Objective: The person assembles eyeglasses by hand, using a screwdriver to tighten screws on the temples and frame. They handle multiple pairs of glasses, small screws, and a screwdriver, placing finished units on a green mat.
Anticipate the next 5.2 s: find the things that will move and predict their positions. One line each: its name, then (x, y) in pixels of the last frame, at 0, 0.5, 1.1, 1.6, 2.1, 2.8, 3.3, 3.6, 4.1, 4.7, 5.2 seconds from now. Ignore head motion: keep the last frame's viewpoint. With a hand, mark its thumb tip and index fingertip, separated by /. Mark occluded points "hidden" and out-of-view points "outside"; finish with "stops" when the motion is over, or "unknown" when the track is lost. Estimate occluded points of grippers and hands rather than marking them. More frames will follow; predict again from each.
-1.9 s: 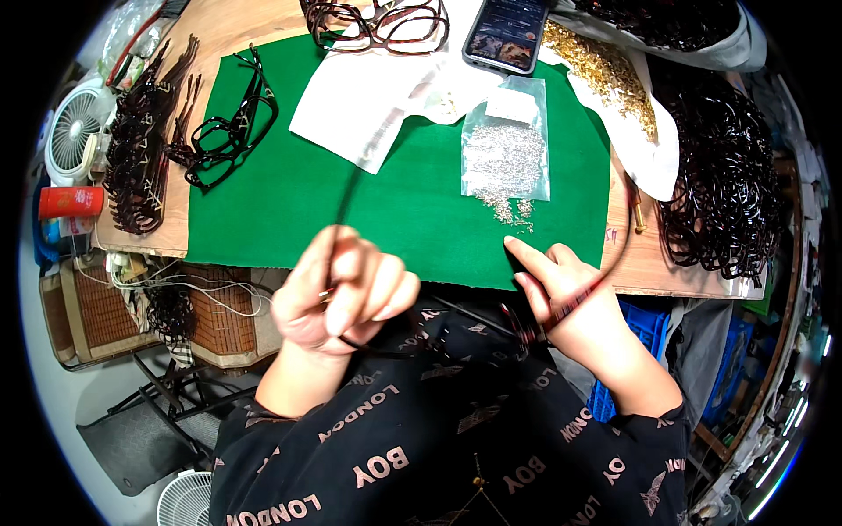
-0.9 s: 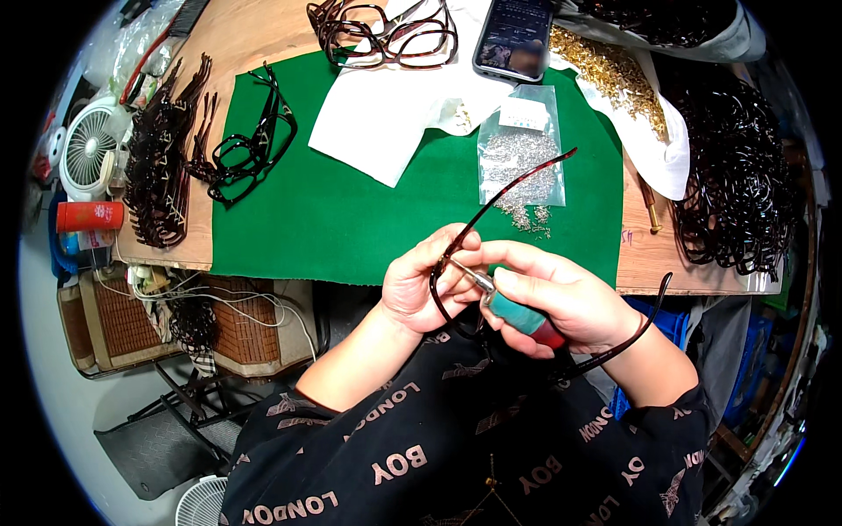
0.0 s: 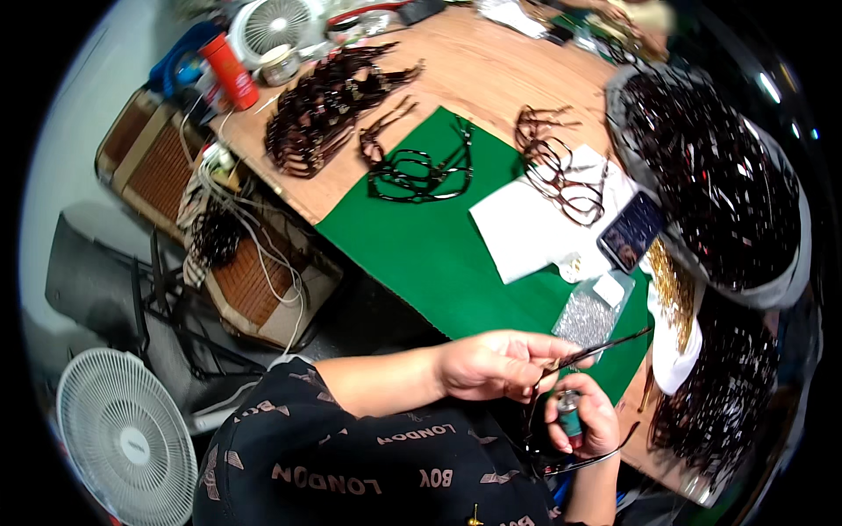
teal and red electric screwdriver: (568, 417) (587, 401) (583, 403) (571, 412) (573, 411) (553, 421) (550, 422) (545, 421) (569, 406) (575, 404) (549, 423)
dark tortoiseshell eyeglass frame: (537, 423) (426, 249) (418, 176) hidden hidden hidden hidden hidden hidden hidden hidden
dark tortoiseshell eyeglass frame: hidden hidden (544, 165) (402, 289) (377, 345) (524, 434) (521, 432) (530, 433) (447, 295) (524, 418) (518, 437)
dark tortoiseshell eyeglass frame: (568, 191) (568, 191) (568, 191) (602, 257) (571, 273) stops
left hand: (539, 372)/(575, 359) (471, 257)/(462, 223) (526, 159)/(527, 144) (441, 175)/(450, 143) (330, 291)/(387, 185) (535, 349)/(566, 359) (533, 353)/(563, 364) (517, 350)/(544, 367) (444, 244)/(440, 212) (452, 361)/(495, 366) (528, 351)/(550, 368)
right hand: (585, 390)/(561, 376) (606, 378)/(588, 368) (590, 396)/(588, 373) (571, 404)/(577, 378) (574, 406)/(578, 380) (559, 392)/(533, 376) (557, 390)/(533, 381) (549, 408)/(540, 387) (570, 402)/(577, 376) (574, 400)/(566, 374) (556, 395)/(532, 383)

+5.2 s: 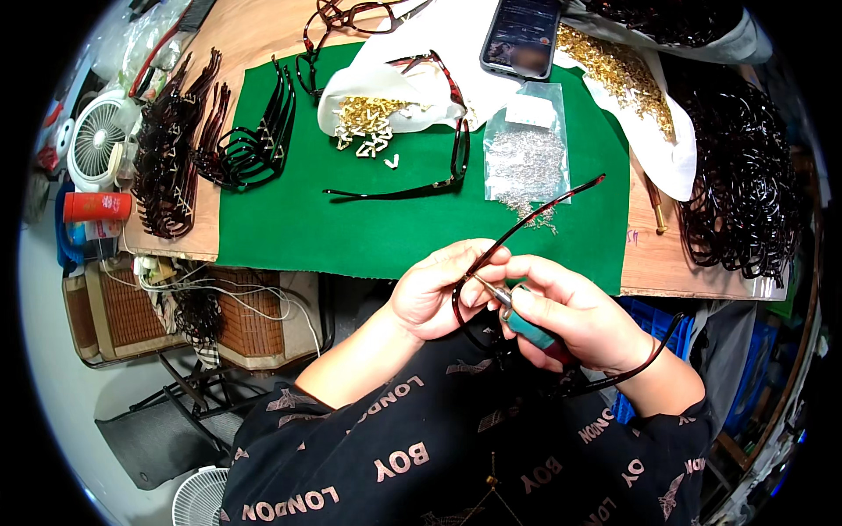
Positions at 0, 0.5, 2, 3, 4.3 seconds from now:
teal and red electric screwdriver: (530, 326) (530, 328) (590, 253) (595, 267) (577, 264)
dark tortoiseshell eyeglass frame: (462, 129) (462, 129) (462, 129) (462, 129) (380, 303)
nested stack of dark eyeglass frames: (243, 151) (243, 151) (217, 153) (170, 73) hidden
left hand: (460, 248)/(501, 251) (473, 246)/(513, 250) (215, 169)/(210, 140) (190, 72)/(197, 53) (224, 351)/(244, 347)
right hand: (516, 290)/(486, 284) (523, 282)/(498, 285) (591, 216)/(566, 227) (607, 234)/(572, 234) (571, 273)/(573, 240)

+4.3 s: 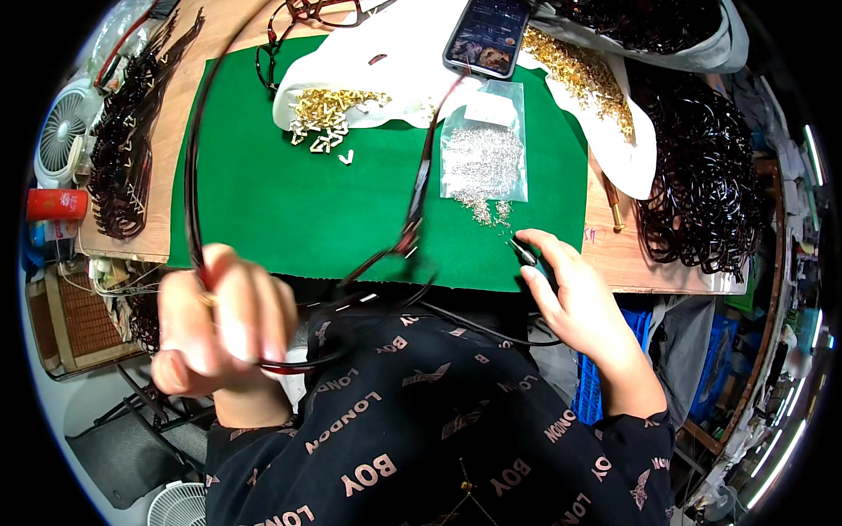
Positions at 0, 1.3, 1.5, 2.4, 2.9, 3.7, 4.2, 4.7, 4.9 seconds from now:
teal and red electric screwdriver: (534, 263) (531, 294) (512, 322) (486, 324) (535, 259) (517, 293) (474, 312) (478, 315) (509, 278)
dark tortoiseshell eyeglass frame: (335, 305) (456, 349) (458, 353) (461, 356) (314, 251) (389, 358) (454, 352) (452, 350) (322, 345)
left hand: (173, 362)/(194, 357) (386, 250)/(419, 260) (405, 241)/(447, 245) (416, 262)/(464, 263) (230, 176)/(254, 155) (234, 277)/(252, 284) (403, 231)/(443, 236) (414, 236)/(449, 248) (241, 328)/(256, 304)
right hand: (528, 272)/(529, 239) (526, 286)/(515, 255) (506, 298)/(475, 270) (471, 291)/(441, 285) (536, 268)/(530, 238) (511, 282)/(487, 256) (461, 266)/(425, 263) (469, 269)/(437, 274) (506, 258)/(478, 246)

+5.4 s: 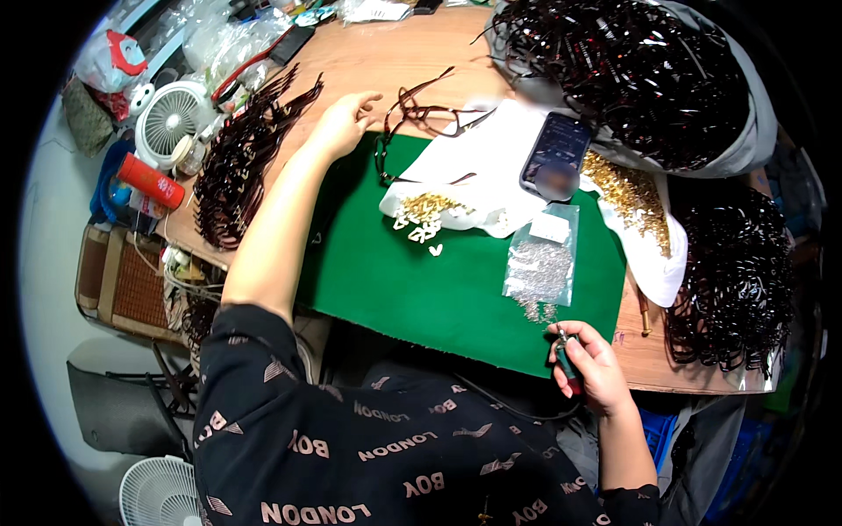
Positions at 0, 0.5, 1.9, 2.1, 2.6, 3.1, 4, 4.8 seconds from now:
teal and red electric screwdriver: (567, 363) (579, 359) (528, 388) (523, 387) (531, 394) (551, 374) (523, 388) (522, 388)
dark tortoiseshell eyeglass frame: (325, 296) (282, 245) stops
dark tortoiseshell eyeglass frame: (384, 138) (367, 141) (498, 413) (497, 415) (497, 415) (409, 299) (500, 418) (496, 417)
left hand: (370, 120)/(376, 102) (356, 97)/(366, 84) (478, 314)/(502, 322) (478, 322)/(503, 330) (467, 328)/(491, 336) (462, 320)/(462, 295) (485, 314)/(513, 323) (489, 328)/(516, 335)
right hand: (568, 341)/(554, 329) (570, 360)/(577, 338) (522, 356)/(497, 346) (518, 350)/(492, 344) (527, 376)/(508, 365) (547, 364)/(546, 340) (522, 354)/(491, 347) (517, 357)/(494, 352)

